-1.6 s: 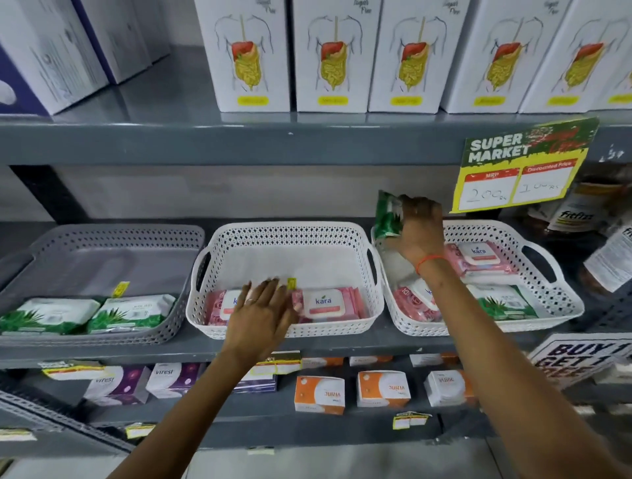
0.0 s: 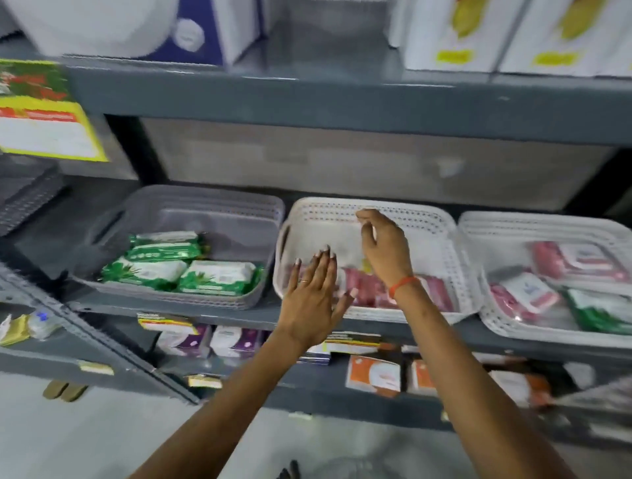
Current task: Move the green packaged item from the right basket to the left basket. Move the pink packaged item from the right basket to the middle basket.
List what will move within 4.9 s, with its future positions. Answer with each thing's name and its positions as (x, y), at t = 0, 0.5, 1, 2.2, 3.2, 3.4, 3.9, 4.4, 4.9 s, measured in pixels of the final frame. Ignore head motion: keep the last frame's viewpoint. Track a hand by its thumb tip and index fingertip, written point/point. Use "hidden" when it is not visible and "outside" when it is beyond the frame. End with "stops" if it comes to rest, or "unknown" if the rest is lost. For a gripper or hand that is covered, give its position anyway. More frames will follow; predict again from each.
green and white wipes pack: (600, 311) (598, 308) (595, 306) (219, 254) (224, 250) stops
pink Kara wipes pack: (524, 295) (524, 295) (524, 295) (524, 295) (511, 295) (518, 264) (324, 258) (335, 254) (335, 254)
left hand: (353, 290)/(334, 252) (405, 298)/(378, 260) (406, 298)/(378, 260) (204, 286)/(174, 263) (381, 293)/(356, 266) (366, 294)/(346, 279) (333, 298)/(313, 268) (420, 302)/(402, 263) (433, 306)/(408, 268)

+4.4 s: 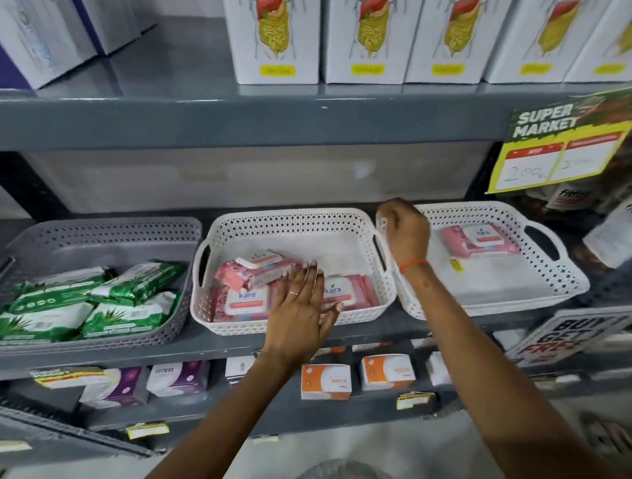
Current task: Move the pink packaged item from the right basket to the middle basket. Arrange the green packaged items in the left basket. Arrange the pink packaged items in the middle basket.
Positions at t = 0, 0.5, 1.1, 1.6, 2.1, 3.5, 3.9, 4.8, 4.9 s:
green and white wipes pack: (61, 289) (61, 289) (61, 289) (61, 289) (57, 291) (67, 268) stops
green and white wipes pack: (138, 281) (138, 281) (138, 281) (138, 281) (138, 281) (135, 287) (138, 270) (148, 270) (148, 270)
pink Kara wipes pack: (255, 270) (255, 270) (255, 270) (255, 270) (255, 270) (255, 270) (255, 270) (247, 266) (248, 254)
pink Kara wipes pack: (479, 240) (474, 242) (330, 259) (338, 267) stops
left hand: (337, 302)/(319, 267) (348, 304)/(327, 270) (299, 310)/(276, 279) (236, 315)/(211, 285) (53, 329)/(37, 321) (50, 330)/(39, 315) (52, 332)/(47, 313) (231, 315)/(223, 289) (231, 314)/(224, 289)
right hand: (404, 222)/(392, 211) (463, 244)/(457, 227) (338, 271)/(323, 231) (292, 240)/(269, 233) (79, 275)/(72, 272) (164, 295)/(119, 275) (145, 289)/(137, 251) (269, 275)/(246, 247) (264, 270)/(249, 236)

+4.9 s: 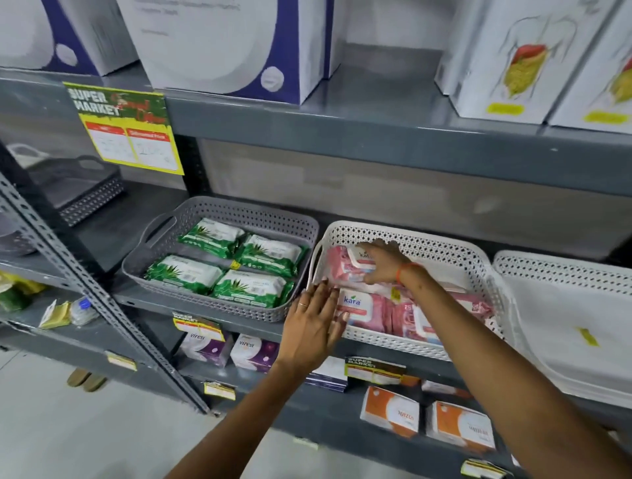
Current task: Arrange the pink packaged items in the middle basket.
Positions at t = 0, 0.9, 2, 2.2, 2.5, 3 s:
pink Kara wipes pack: (466, 303) (440, 294) (436, 279) stops
left hand: (340, 315)/(334, 289) (385, 319)/(370, 292) (391, 289)/(382, 258) (368, 260)/(362, 229) (246, 238)/(242, 215) (222, 249)/(225, 228)
right hand: (367, 281)/(358, 245) (438, 304)/(425, 272) (405, 284)/(421, 261) (386, 258)/(402, 235) (270, 244)/(282, 221) (247, 261)/(256, 240)

